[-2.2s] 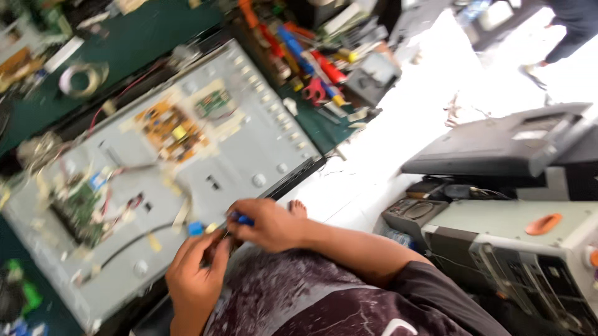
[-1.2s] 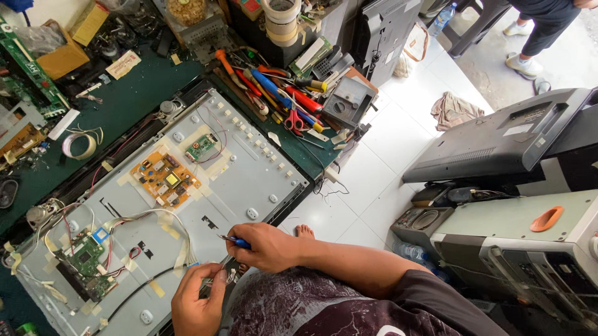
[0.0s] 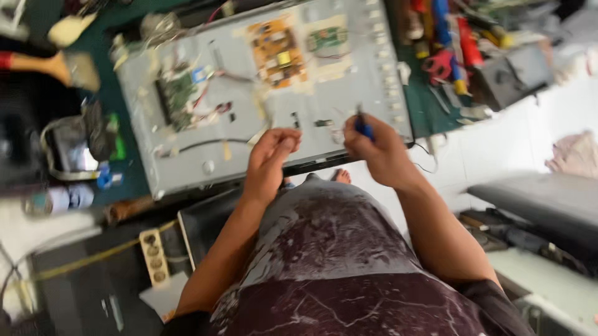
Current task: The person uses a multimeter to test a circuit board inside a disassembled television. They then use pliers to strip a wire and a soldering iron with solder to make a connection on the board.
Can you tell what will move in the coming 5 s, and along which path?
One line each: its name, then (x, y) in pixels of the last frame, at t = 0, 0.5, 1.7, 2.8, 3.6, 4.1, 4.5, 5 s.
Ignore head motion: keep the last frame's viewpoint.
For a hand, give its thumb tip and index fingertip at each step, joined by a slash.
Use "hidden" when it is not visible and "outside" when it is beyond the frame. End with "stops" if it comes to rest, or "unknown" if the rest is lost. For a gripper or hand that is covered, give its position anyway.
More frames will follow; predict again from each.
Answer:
blue-handled cutting pliers: (363, 126) (343, 114) (293, 141) (293, 144) (302, 117) stops
red utility knife: (468, 42) (468, 42) (468, 42) (468, 42) (468, 42) (468, 42) (474, 50) (507, 47)
small circuit board with thin wires: (323, 123) (294, 177) (212, 162) (208, 161) (208, 166) (231, 172) (256, 181) (253, 181)
left hand: (294, 143)/(299, 135) (297, 162)/(301, 141) (204, 143)/(204, 145) (200, 143)/(200, 141) (205, 149)/(204, 149) (224, 151)/(223, 151) (249, 158)/(245, 159) (243, 162)/(241, 161)
right hand: (347, 137)/(345, 141) (320, 124)/(323, 131) (274, 146)/(278, 148) (276, 144)/(286, 141) (295, 124)/(306, 105) (447, 90)/(445, 91) (478, 70)/(485, 55) (523, 64)/(508, 52)

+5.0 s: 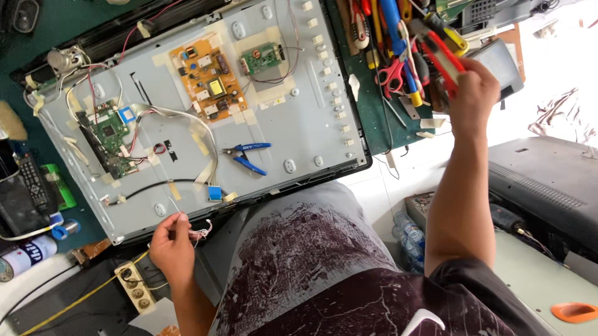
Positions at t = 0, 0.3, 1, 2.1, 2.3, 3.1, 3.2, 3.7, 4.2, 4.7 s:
red utility knife: (443, 62) (433, 114) (166, 181) (145, 180) stops
small circuit board with thin wires: (197, 233) (183, 233) (147, 215) (123, 210) stops
left hand: (181, 217)/(181, 215) (165, 217)/(165, 215) (135, 201)/(135, 199) (124, 200)/(126, 198) stops
right hand: (463, 79)/(448, 61) (455, 113)/(445, 89) (151, 180)/(151, 178) (128, 180)/(131, 185) stops

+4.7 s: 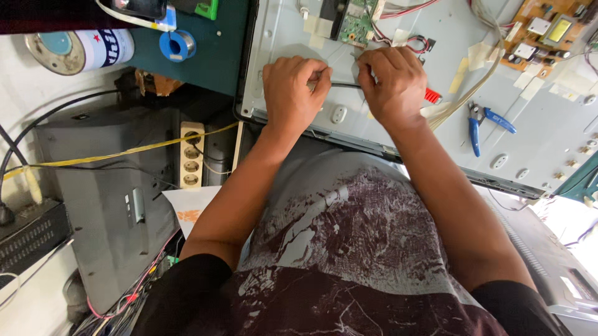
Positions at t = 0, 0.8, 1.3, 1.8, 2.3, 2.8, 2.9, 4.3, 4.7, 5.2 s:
red utility knife: (430, 94) (429, 94) (431, 92) (434, 88) (465, 75) (536, 196) (540, 197) (562, 154) stops
small circuit board with thin wires: (313, 83) (312, 84) (313, 81) (312, 79) hidden hidden hidden (380, 108) stops
left hand: (327, 69)/(324, 72) (327, 69)/(324, 72) (326, 69)/(325, 73) (326, 70)/(324, 72) (332, 102)/(352, 53) (355, 103)/(364, 72) (366, 106)/(370, 79) (393, 204)/(388, 190) (403, 189)/(409, 174) (432, 231)/(412, 227)
right hand: (367, 58)/(364, 64) (367, 59)/(364, 66) (368, 59)/(364, 67) (366, 58)/(363, 64) (449, 58)/(454, 63) outside outside unknown

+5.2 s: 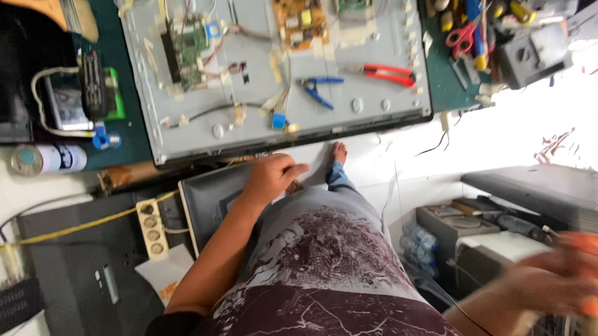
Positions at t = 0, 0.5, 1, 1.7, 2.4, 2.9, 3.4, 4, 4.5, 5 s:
orange soldering iron: hidden (387, 227) (403, 228) (408, 235) (429, 231) (443, 187) (368, 131) (258, 105) (218, 111) (222, 118)
blue solder spool: (107, 141) (107, 141) (107, 141) hidden hidden hidden (112, 138) (167, 144) (193, 140) (204, 154)
left hand: (308, 166)/(294, 172) (301, 215)/(309, 198) (321, 226)/(325, 201) (335, 238)/(333, 211) (328, 219)/(330, 203) (244, 186)/(235, 186) (123, 130)/(97, 140) (147, 147)/(153, 122) (180, 139)/(181, 100) (204, 150)/(209, 121)

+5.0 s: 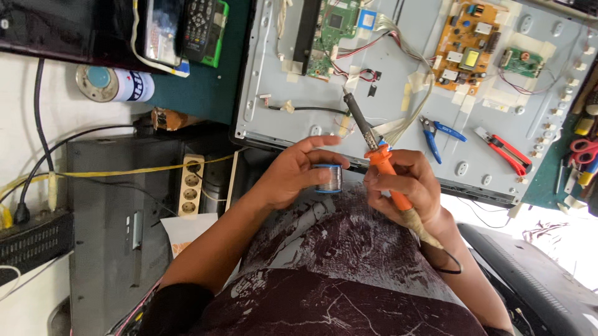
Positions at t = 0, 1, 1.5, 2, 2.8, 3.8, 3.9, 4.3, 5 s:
orange soldering iron: (385, 168) (389, 106) (371, 95) (371, 103) (367, 102) stops
blue solder spool: (327, 178) (276, 77) (273, 70) (279, 71) (279, 70) (284, 70) stops
left hand: (332, 177)/(337, 137) (303, 97)/(290, 76) (296, 93)/(284, 76) (300, 93)/(289, 76) (300, 93)/(290, 76) (302, 91)/(293, 76) stops
right hand: (368, 187)/(370, 175) (394, 108)/(395, 105) (376, 93)/(375, 94) (377, 101)/(375, 101) (370, 100)/(369, 101) stops

